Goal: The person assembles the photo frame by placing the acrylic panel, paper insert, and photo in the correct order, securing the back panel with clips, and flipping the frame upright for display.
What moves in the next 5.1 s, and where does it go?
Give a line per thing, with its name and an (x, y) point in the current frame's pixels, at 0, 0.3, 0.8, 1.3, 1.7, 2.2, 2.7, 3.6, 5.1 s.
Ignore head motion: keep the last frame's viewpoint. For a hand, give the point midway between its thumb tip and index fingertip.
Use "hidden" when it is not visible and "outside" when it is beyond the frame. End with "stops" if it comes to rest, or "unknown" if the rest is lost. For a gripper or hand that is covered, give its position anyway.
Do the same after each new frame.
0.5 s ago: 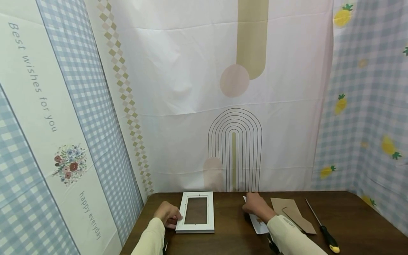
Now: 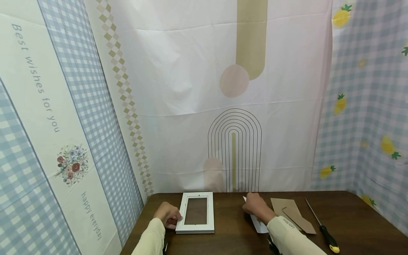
white paper photo insert: (256, 219) (256, 219) (258, 218) (260, 220) (258, 218) (250, 209) (244, 204) (233, 202) (219, 204)
right hand: (250, 207) (250, 207) (250, 203) (250, 199) (250, 196) (248, 191) (245, 189) (238, 189) (227, 193)

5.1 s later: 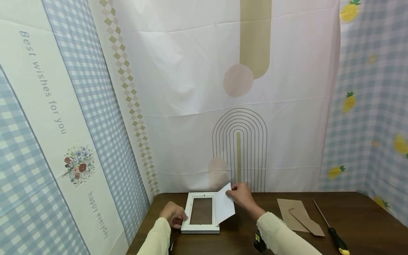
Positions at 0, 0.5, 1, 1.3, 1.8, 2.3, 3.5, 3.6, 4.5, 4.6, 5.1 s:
white paper photo insert: (224, 205) (223, 205) (224, 206) (224, 207) (224, 207) (223, 206) (218, 207) (217, 207) (210, 210) (210, 209) (206, 209)
right hand: (232, 194) (231, 195) (232, 196) (232, 197) (233, 199) (232, 198) (226, 200) (226, 200) (222, 207) (222, 208) (218, 209)

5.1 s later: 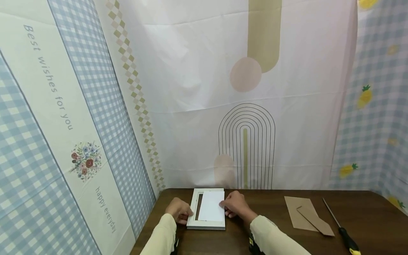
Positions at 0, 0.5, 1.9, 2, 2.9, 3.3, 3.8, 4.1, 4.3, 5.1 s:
white photo frame: (207, 208) (207, 208) (208, 206) (209, 206) (226, 204) (235, 204) (246, 205) (250, 206) (253, 207) (253, 210)
white paper photo insert: (212, 206) (208, 206) (208, 206) (209, 205) (226, 203) (234, 203) (245, 203) (250, 204) (252, 206) (252, 208)
left hand: (192, 213) (192, 213) (193, 211) (194, 211) (211, 209) (220, 208) (230, 207) (235, 209) stops
right hand: (224, 206) (222, 206) (223, 204) (224, 203) (241, 202) (249, 202) (260, 203) (265, 205) stops

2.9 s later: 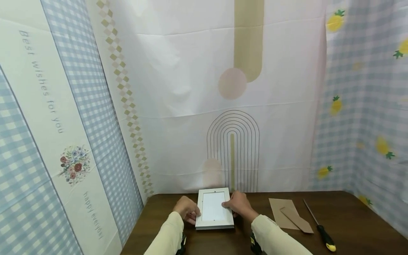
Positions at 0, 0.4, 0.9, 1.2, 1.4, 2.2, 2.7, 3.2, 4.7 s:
white photo frame: (214, 208) (223, 207) (233, 207) (237, 208) (239, 210) stops
white paper photo insert: (214, 206) (223, 205) (238, 205) (243, 206) (245, 208) (244, 207) (236, 208) stops
left hand: (199, 213) (208, 211) (218, 210) (222, 211) stops
right hand: (228, 205) (236, 204) (246, 205) (250, 207) (252, 208) (252, 208) (264, 207) (273, 206) (279, 210)

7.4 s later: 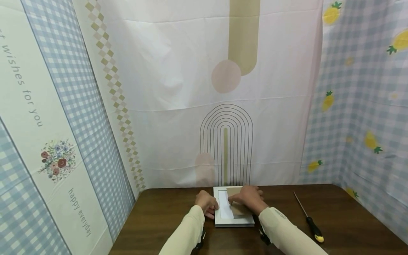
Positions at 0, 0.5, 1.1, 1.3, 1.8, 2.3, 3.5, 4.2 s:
brown cardboard back panel with stand: (243, 202) (239, 203) (236, 203) (235, 204) (234, 204) stops
right hand: (239, 199) (235, 200) (232, 201) (231, 202) (229, 203) (229, 202) (230, 198) (235, 197)

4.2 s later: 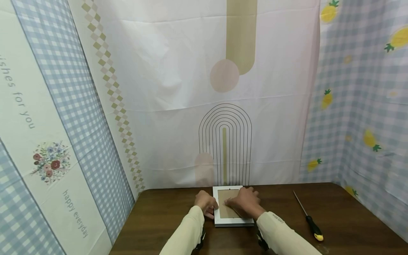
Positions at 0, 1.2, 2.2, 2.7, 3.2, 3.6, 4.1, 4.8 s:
right hand: (235, 200) (260, 196) (281, 196) (293, 200) (294, 201) (294, 200) (292, 198) (290, 195)

